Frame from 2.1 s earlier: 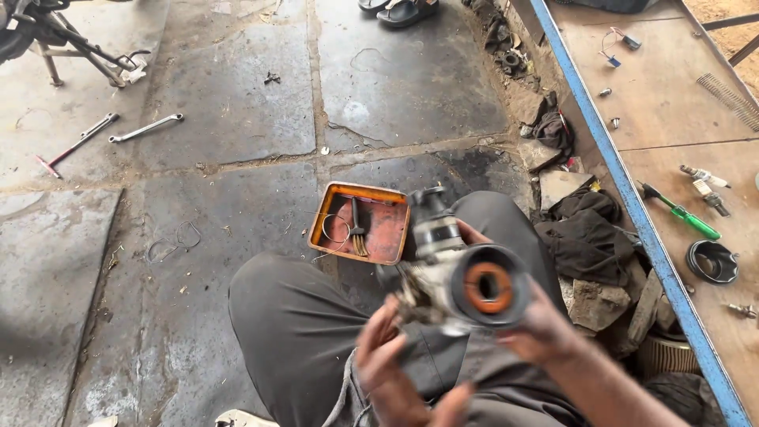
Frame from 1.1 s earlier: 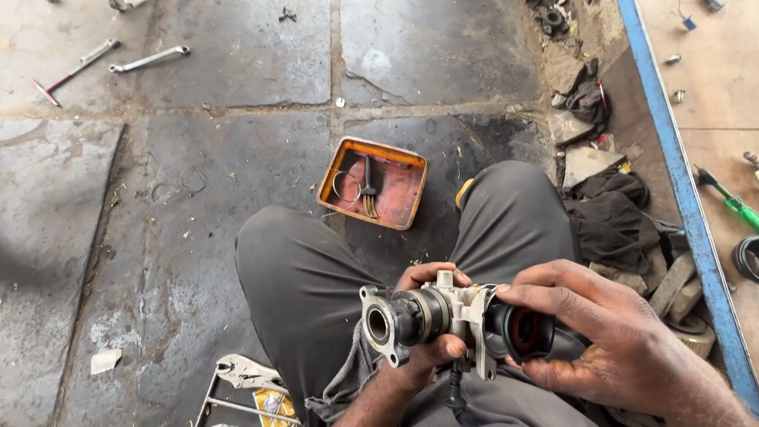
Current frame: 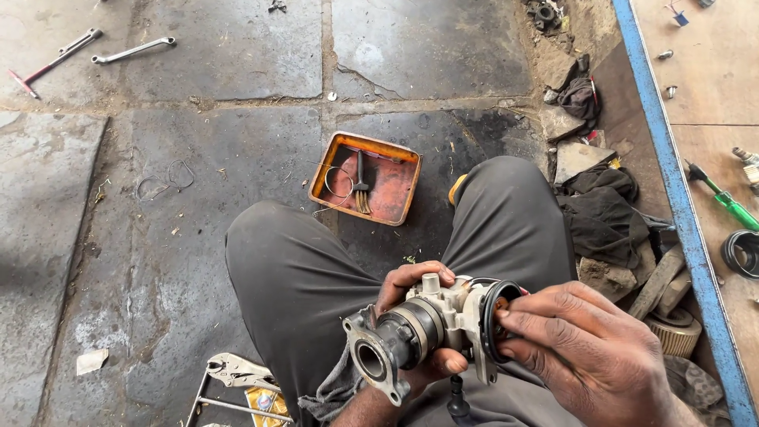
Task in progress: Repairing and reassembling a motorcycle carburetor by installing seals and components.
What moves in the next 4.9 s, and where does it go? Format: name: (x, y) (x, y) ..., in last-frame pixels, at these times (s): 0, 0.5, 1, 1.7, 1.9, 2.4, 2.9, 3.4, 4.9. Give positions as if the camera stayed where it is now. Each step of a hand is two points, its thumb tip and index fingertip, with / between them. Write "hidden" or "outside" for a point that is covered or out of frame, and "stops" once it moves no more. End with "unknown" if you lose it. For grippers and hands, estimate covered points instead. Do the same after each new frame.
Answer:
metal carburetor with black and orange diaphragm: (448, 320) (449, 326) (451, 326) (436, 314) (438, 297) (454, 293) (541, 276) (546, 337) (550, 314)
left hand: (464, 374)/(436, 269) (469, 376)/(433, 270) (472, 377)/(437, 273) (439, 351)/(425, 265) (472, 318)/(418, 259) (474, 325)/(422, 258) (543, 320)/(508, 226) (483, 308)/(497, 285) (531, 309)/(532, 295)
right hand: (505, 353)/(510, 318) (510, 367)/(506, 313) (504, 360)/(509, 306) (479, 371)/(484, 262) (497, 324)/(471, 240) (542, 310)/(493, 249) (595, 299)/(587, 233) (558, 354)/(579, 298) (574, 327)/(582, 316)

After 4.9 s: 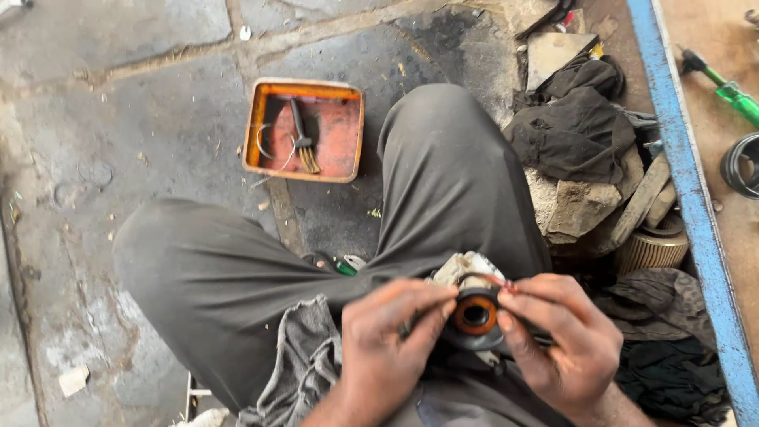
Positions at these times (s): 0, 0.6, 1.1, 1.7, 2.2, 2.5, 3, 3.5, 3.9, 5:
metal carburetor with black and orange diaphragm: (472, 304) (467, 312) (442, 318) (433, 313) (440, 313) (438, 315) (430, 316) (430, 313) (441, 314) (474, 306)
left hand: (449, 303)/(447, 287) (444, 324)/(443, 279) (430, 338)/(433, 299) (443, 350)/(433, 308) (450, 362)/(434, 305) (454, 362)/(433, 304) (441, 357)/(420, 329) (431, 365)/(432, 324) (430, 357)/(435, 310) (446, 322)/(458, 283)
right hand: (503, 313)/(511, 297) (492, 287)/(505, 277) (443, 310)/(448, 300) (444, 315)/(456, 307) (458, 301)/(466, 282) (454, 304)/(462, 287) (439, 322)/(447, 309) (452, 301)/(451, 295) (463, 298)/(472, 290) (516, 333)/(548, 295)

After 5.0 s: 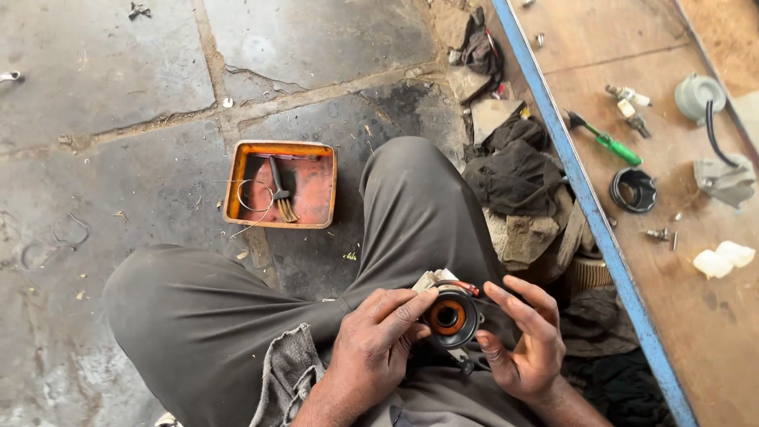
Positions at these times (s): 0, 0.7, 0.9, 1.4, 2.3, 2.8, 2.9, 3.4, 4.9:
left hand: (426, 328)/(433, 292) (449, 359)/(428, 288) (454, 365)/(435, 292) (441, 306)/(443, 286) (439, 332)/(460, 295) (422, 321)/(452, 292) (413, 319)/(439, 292) (420, 321)/(417, 292) (423, 346)/(428, 307)
right hand: (483, 331)/(505, 296) (465, 341)/(466, 297) (472, 332)/(468, 297) (473, 327)/(479, 302) (472, 324)/(480, 306) (469, 325)/(475, 304) (466, 322)/(471, 303) (459, 324)/(465, 299) (455, 307)/(449, 295)

